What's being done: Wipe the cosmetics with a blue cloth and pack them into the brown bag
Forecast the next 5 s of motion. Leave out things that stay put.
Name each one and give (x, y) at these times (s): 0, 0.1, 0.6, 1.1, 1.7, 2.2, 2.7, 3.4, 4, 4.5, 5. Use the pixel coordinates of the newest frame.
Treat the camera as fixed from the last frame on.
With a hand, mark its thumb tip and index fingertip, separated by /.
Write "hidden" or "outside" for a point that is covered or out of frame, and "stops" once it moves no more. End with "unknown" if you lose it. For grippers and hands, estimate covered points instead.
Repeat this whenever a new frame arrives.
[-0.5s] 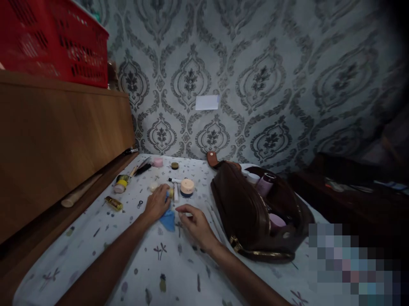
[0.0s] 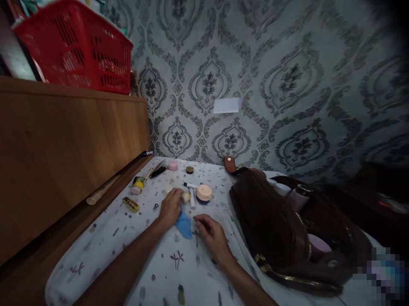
blue cloth: (183, 224) (182, 224) (164, 198) (166, 183) (169, 185) (166, 172) (153, 192) (155, 211) (175, 232) (179, 240) (190, 250)
pink jar: (172, 166) (172, 166) (172, 166) (175, 166) (180, 177) (171, 180) (161, 185) (160, 202) (182, 217) (187, 230) (201, 243)
left hand: (177, 199)/(185, 194) (175, 198)/(183, 193) (161, 179)/(168, 173) (178, 168)/(178, 164) (175, 173)/(183, 171) (177, 179)/(180, 178) (163, 178)/(161, 182) (163, 196)/(163, 195) (181, 204)/(183, 203) (186, 215)/(187, 213) (192, 214)/(191, 216)
right hand: (197, 221)/(193, 220) (197, 221)/(193, 220) (198, 222)/(193, 221) (202, 224)/(194, 220) (202, 225)/(194, 220) (200, 225)/(193, 221) (200, 226)/(193, 222) (199, 226)/(192, 223) (185, 238)/(184, 218) (182, 246)/(183, 218) (194, 262)/(193, 234)

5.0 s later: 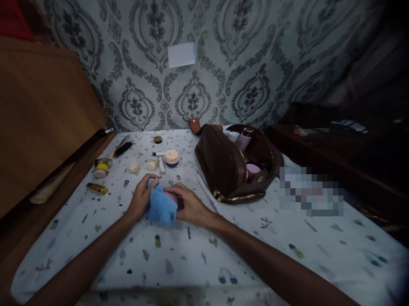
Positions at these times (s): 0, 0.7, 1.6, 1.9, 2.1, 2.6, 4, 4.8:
blue cloth: (161, 207) (175, 211) (173, 212) (172, 208) (171, 208) (169, 209) (168, 199) (229, 168)
pink jar: (173, 198) (181, 191) (175, 187) (176, 188) (176, 188) (175, 190) (180, 183) (304, 128)
left hand: (157, 177)/(159, 179) (178, 185)/(179, 178) (178, 198)/(167, 176) (170, 187)/(171, 183) (165, 180)/(171, 181) (166, 180)/(172, 177) (178, 177)/(175, 173) (224, 171)/(249, 163)
right hand: (166, 214)/(161, 193) (177, 201)/(172, 181) (177, 189)/(172, 184) (177, 186)/(169, 188) (176, 192)/(172, 185) (173, 201)/(172, 180) (177, 203)/(183, 168) (297, 141)/(299, 117)

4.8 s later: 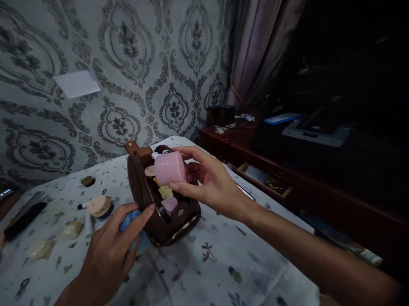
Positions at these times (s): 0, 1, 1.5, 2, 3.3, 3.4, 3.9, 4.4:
blue cloth: (132, 224) (131, 226) (132, 226) (128, 228) (93, 253) (85, 246) (89, 242) (89, 249)
pink jar: (170, 168) hidden hidden (150, 185) hidden hidden hidden hidden
left hand: (130, 228)/(153, 207) (133, 230)/(150, 206) (131, 231)/(149, 207) (130, 232)/(149, 211) (85, 235)/(89, 215) (76, 230)/(77, 213) (71, 237)/(85, 218) (77, 241)/(90, 232)
right hand: (168, 184)/(169, 153) (157, 190)/(153, 190) (157, 185)/(154, 185) (184, 202)/(178, 206) (127, 288)/(120, 295) (115, 283)/(110, 288) (87, 269)/(91, 274) (84, 272)/(95, 271)

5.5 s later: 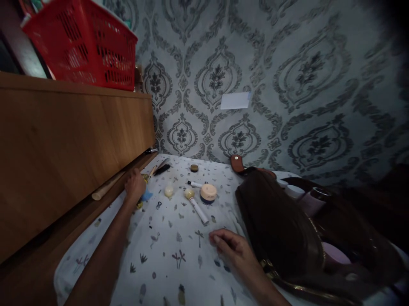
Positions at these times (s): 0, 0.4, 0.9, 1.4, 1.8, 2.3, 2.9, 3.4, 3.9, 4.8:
blue cloth: (146, 196) (147, 194) (150, 198) (156, 205) (161, 213) (152, 200) (177, 218) (215, 247) (195, 231) (192, 231)
beige tube with metallic cap: hidden (151, 172) (145, 170) (146, 175) (183, 194) (173, 200) (185, 204) (225, 226) (219, 220) (217, 225)
left hand: (140, 177)/(139, 172) (146, 174)/(146, 173) (147, 181)/(147, 181) (156, 184)/(157, 184) (180, 200)/(181, 197) (165, 183)/(167, 183) (189, 207)/(187, 206) (235, 223)/(221, 216) (212, 206)/(210, 193) (212, 209)/(206, 205)
right hand: (211, 234)/(209, 239) (210, 234)/(209, 240) (211, 236)/(210, 243) (211, 236)/(209, 243) (211, 236)/(210, 243) (211, 238)/(209, 243) (211, 241)/(208, 239) (220, 247)/(218, 230) (222, 234)/(225, 237) (219, 239)/(225, 229)

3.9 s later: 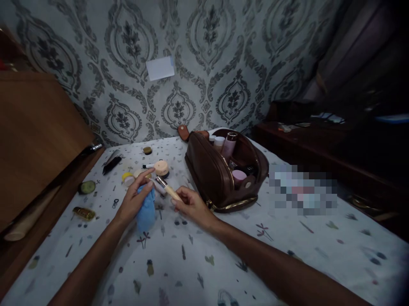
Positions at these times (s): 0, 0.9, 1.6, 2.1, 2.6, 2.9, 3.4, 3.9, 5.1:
blue cloth: (146, 211) (144, 212) (142, 212) (145, 210) (157, 213) (155, 212) (156, 211) (156, 211) (153, 214)
beige tube with metallic cap: (169, 190) (168, 194) (164, 197) (165, 200) (165, 199) (164, 202) (167, 207) (161, 196) (159, 198)
left hand: (155, 181)/(155, 170) (155, 184)/(154, 183) (152, 184)/(152, 185) (148, 179)/(152, 181) (162, 190)/(161, 186) (153, 182)/(157, 190) (159, 188)/(155, 180) (155, 185)/(154, 182) (151, 182)/(157, 189)
right hand: (169, 201)/(175, 201) (169, 205)/(175, 194) (168, 201)/(171, 206) (167, 202)/(169, 210) (163, 215)/(169, 207) (163, 218)/(167, 211) (164, 211)/(163, 212) (166, 210)/(166, 206) (163, 216)/(164, 214)

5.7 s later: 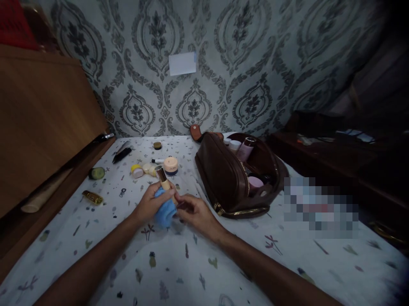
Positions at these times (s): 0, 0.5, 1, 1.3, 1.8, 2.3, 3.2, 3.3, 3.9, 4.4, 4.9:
blue cloth: (165, 210) (163, 209) (167, 207) (154, 209) (153, 217) (166, 202) (159, 196) (159, 198) (158, 212) (174, 218) (213, 216)
beige tube with metallic cap: (165, 182) (177, 193) (179, 201) (175, 189) (184, 198) (186, 219) (173, 197) (171, 198) (168, 197) (194, 213) (269, 210)
left hand: (178, 190)/(176, 194) (173, 199)/(172, 192) (177, 204)/(173, 202) (168, 195)/(164, 194) (174, 202)/(171, 203) (177, 188)/(174, 188) (162, 175)/(158, 183) (163, 176)/(160, 181) (174, 194)/(171, 200) (186, 219)/(184, 207) (235, 218)/(228, 204)
right hand: (173, 211)/(173, 205) (182, 194)/(182, 192) (181, 203)/(177, 198) (192, 189)/(189, 183) (187, 188)/(184, 191) (175, 201)/(177, 211) (176, 205)/(179, 204) (178, 206)/(178, 206) (181, 202)/(180, 201) (208, 208)/(198, 202) (335, 207)/(307, 193)

